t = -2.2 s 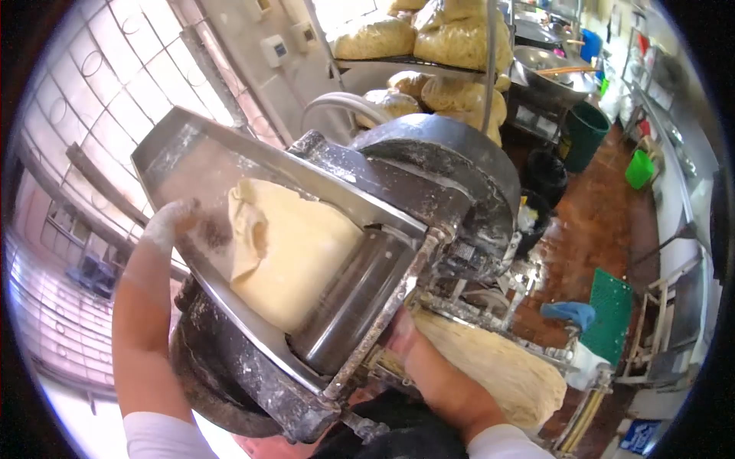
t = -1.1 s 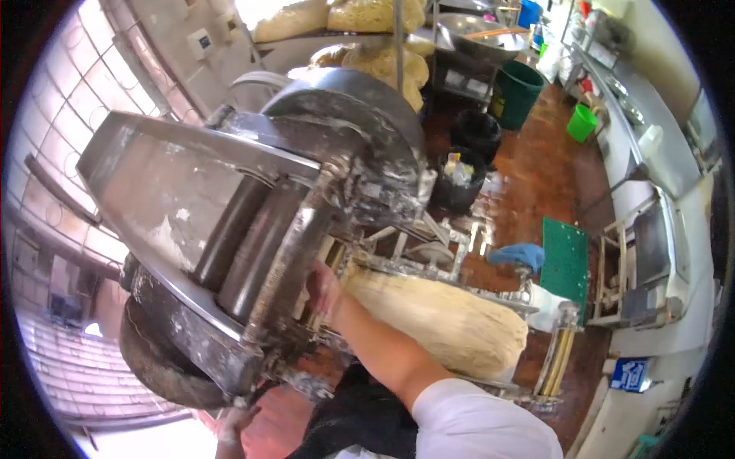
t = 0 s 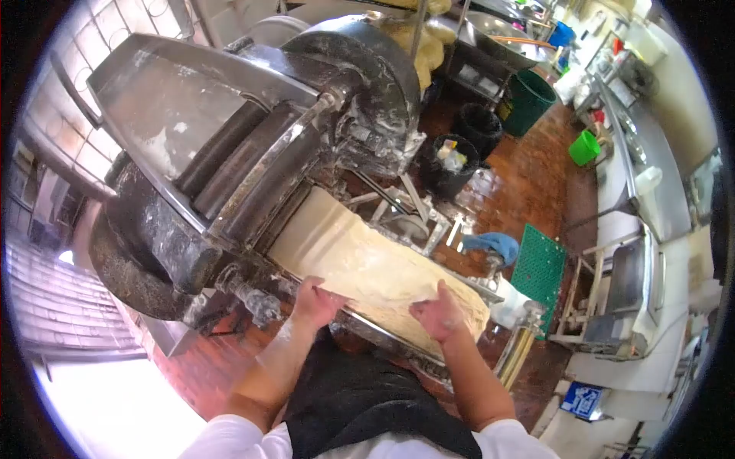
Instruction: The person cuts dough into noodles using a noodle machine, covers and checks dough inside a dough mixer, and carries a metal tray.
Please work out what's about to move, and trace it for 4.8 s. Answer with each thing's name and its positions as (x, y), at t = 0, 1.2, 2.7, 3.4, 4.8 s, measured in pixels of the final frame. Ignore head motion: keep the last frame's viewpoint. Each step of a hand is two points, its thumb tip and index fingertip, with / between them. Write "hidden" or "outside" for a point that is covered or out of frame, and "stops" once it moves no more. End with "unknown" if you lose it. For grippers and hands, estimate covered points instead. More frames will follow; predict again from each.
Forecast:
pile of cut noodles: (379, 273) (381, 286) hidden (418, 308) (418, 308)
cream cloth: hidden hidden (176, 272) (156, 286) (299, 365)
left hand: (322, 277)/(338, 267) (309, 323)/(311, 325) (176, 300)/(184, 304) (151, 295)/(147, 284) (273, 353)/(273, 347)
right hand: (436, 284)/(421, 283) (442, 290)/(439, 286) (307, 364)/(318, 361) (257, 374)/(276, 377) (456, 418)/(447, 418)

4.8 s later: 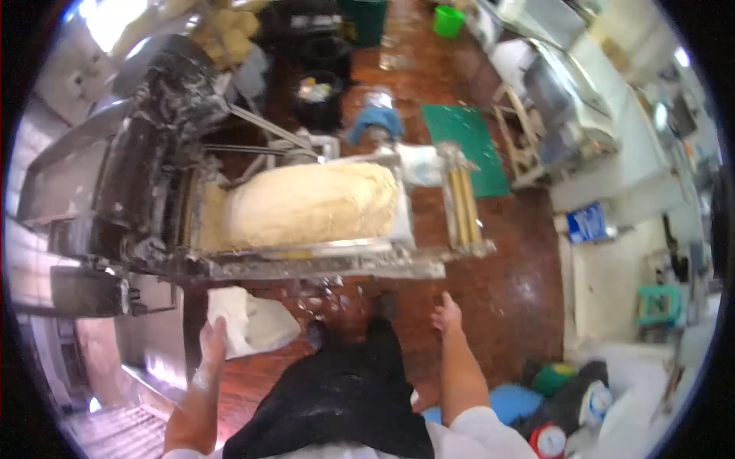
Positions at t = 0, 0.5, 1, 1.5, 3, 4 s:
cream cloth: (250, 321) (269, 310) (273, 305) (284, 293) (229, 327) (249, 293)
left hand: (218, 319)/(222, 317) (243, 314)/(245, 319) (250, 318)/(242, 322) (271, 309)/(264, 302) (209, 339)/(220, 326) (176, 293)/(180, 274)
right hand: (446, 295)/(440, 301) (446, 268)/(440, 276) (442, 277)/(438, 284) (353, 283)/(345, 246) (239, 348)/(225, 312) (304, 283)/(304, 271)

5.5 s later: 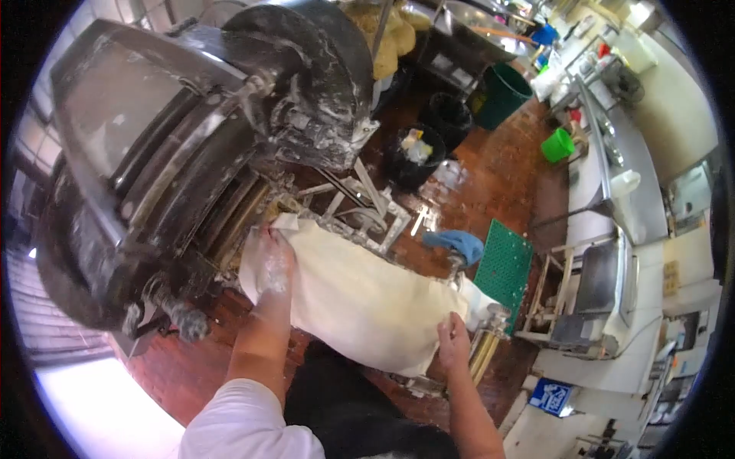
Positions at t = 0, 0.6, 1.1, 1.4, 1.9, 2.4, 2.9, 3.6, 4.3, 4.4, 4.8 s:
left hand: (276, 231)/(271, 225) (289, 223)/(287, 206) (375, 250)/(366, 230) (482, 329)/(482, 309) (534, 391)/(535, 375) (558, 354)/(555, 342) (536, 310)/(523, 304) (511, 201)/(503, 202) (510, 155)/(506, 157) (507, 142)/(504, 147) (527, 85)/(522, 88)
right hand: (440, 326)/(454, 316) (436, 307)/(439, 305) (491, 385)/(493, 382) (495, 458)/(493, 457) outside (527, 447)/(521, 445) (562, 364)/(558, 368) (584, 239)/(582, 245) (576, 144)/(574, 147) stops

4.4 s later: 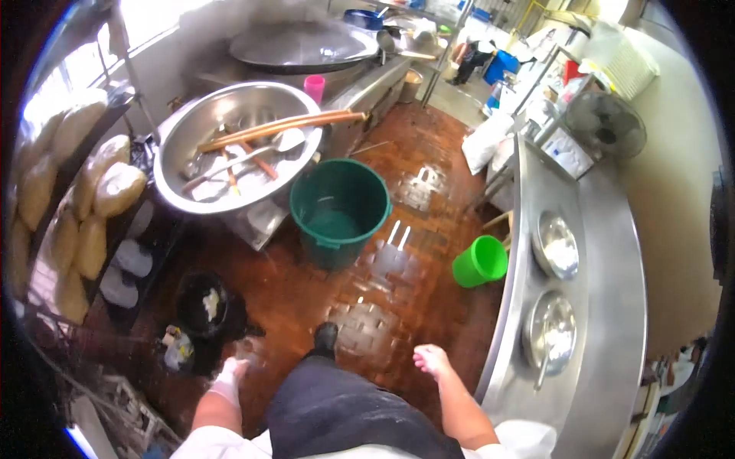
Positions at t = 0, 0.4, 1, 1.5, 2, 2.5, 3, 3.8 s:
left hand: (248, 366)/(248, 370) (325, 231)/(317, 238) (354, 200)/(348, 210) (360, 158)/(355, 167) (388, 189)/(393, 192) (401, 177)/(406, 186) (419, 195)/(422, 204) (306, 165)/(303, 177)
right hand: (416, 350)/(414, 352) (450, 320)/(447, 327) (468, 169)/(466, 174) (433, 102)/(433, 105) (385, 58)/(387, 60) (378, 62)/(381, 63) (383, 47)/(385, 48) (443, 54)/(440, 56)

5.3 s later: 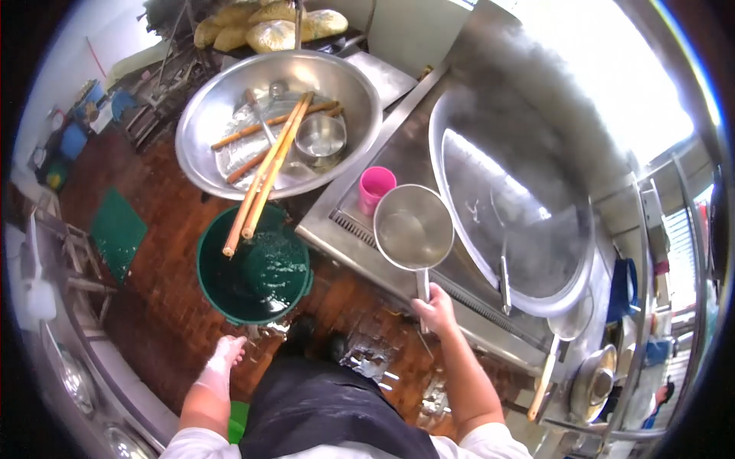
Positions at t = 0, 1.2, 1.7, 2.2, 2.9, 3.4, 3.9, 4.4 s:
pink plastic cup: (376, 187) (323, 255) (234, 278) hidden hidden hidden hidden hidden
left hand: (244, 340)/(241, 345) (208, 400)/(208, 405) (144, 321)/(149, 327) (61, 244)/(64, 246) (36, 259)/(49, 256) (36, 275)/(42, 269) (36, 273)/(42, 278) (34, 271)/(39, 274)
right hand: (415, 303)/(419, 297) (342, 274)/(349, 268) (275, 289)/(287, 280) (196, 226)/(200, 228) (66, 186)/(70, 187) (36, 208)/(44, 212) (31, 222)/(35, 224) (29, 222)/(34, 221)

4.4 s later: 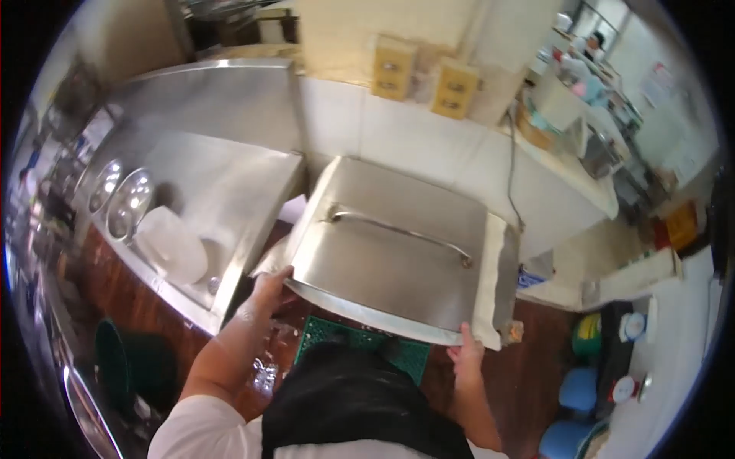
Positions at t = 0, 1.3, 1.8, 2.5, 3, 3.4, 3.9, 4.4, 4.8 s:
steel mixer lid with handle: (390, 250) (415, 205) (391, 247) (400, 243) (398, 250) (399, 246) (398, 246) (402, 261) (400, 259)
white mixer liner cloth: (276, 255) (250, 164) (271, 253) stops
left hand: (292, 268)/(288, 271) (291, 162)/(288, 170) (288, 271)/(284, 265) (279, 222)/(275, 226) (340, 169)/(329, 182) stops
right hand: (463, 324)/(463, 330) (537, 244)/(536, 245) (470, 330)/(473, 327) (517, 330)/(526, 329) (514, 332)/(521, 331) (517, 328)/(517, 336) (518, 324)/(516, 334) (482, 243)/(480, 257) (481, 238)/(478, 255)

